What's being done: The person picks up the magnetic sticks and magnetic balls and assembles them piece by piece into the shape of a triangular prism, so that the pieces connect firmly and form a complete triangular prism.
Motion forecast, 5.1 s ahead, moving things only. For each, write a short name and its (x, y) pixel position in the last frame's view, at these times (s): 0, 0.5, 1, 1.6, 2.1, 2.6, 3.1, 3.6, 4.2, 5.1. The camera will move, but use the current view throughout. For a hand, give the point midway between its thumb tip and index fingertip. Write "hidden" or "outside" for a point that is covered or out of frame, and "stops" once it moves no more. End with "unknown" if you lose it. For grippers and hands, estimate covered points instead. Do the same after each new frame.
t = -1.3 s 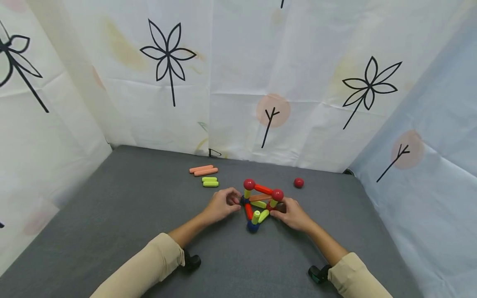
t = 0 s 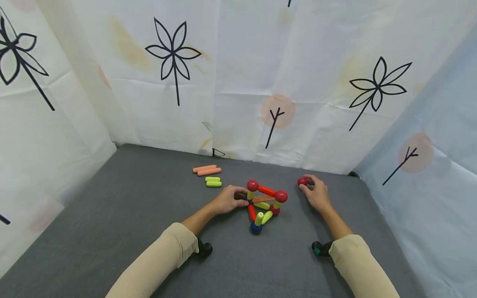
red magnetic ball: (303, 182) (274, 193) (262, 211) stops
long salmon magnetic stick: (209, 171) (209, 171) (209, 171) (209, 171) (209, 171) (209, 171) (210, 171) (209, 167) (237, 195) (254, 207)
left hand: (249, 200) (248, 201) (248, 200) (249, 200) (248, 200) (212, 170) (203, 170) (205, 168) (237, 198) (246, 204)
right hand: (302, 181) (274, 195) (261, 214) (287, 188) (273, 213) stops

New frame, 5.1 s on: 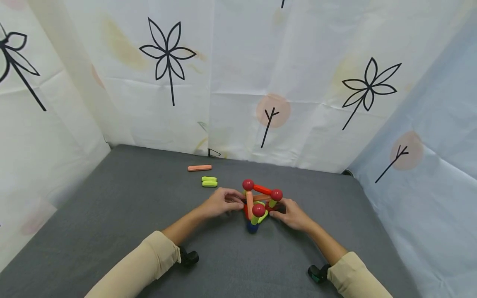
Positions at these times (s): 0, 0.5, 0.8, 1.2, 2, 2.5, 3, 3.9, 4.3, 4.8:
short lime green magnetic stick: (254, 220) (254, 220) (254, 220) (254, 220) (254, 220) (254, 220) (254, 220) (248, 219) (244, 210) (242, 201)
red magnetic ball: (259, 210) (259, 210) (259, 210) (259, 210) (259, 210) (259, 210) (259, 210) (253, 210) (248, 201) (245, 192)
short lime green magnetic stick: (209, 184) (209, 184) (209, 184) (209, 185) (234, 192) (250, 197) (252, 198) (252, 195) (255, 189) (257, 185)
left hand: (242, 203) (211, 188) (211, 187) (209, 185) (230, 188) (244, 191) (246, 192) (247, 215) (241, 207) (232, 196)
right hand: (268, 211) (268, 211) (268, 210) (268, 210) (267, 211) (267, 210) (267, 210) (267, 216) (268, 221) (264, 221)

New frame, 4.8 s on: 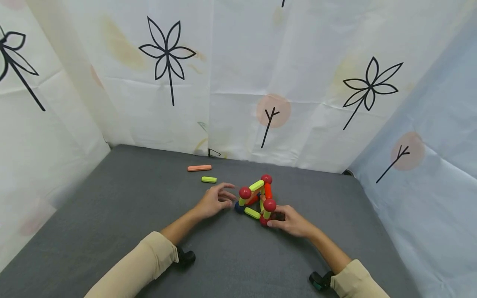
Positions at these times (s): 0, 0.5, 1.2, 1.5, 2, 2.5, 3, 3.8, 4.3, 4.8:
long salmon magnetic stick: (199, 168) (199, 168) (200, 167) (200, 169) (219, 191) (244, 211) (251, 210) (255, 205) stops
left hand: (232, 196) (203, 173) (193, 167) (193, 167) (209, 181) (234, 200) (241, 199) (250, 190) (240, 187) (204, 176)

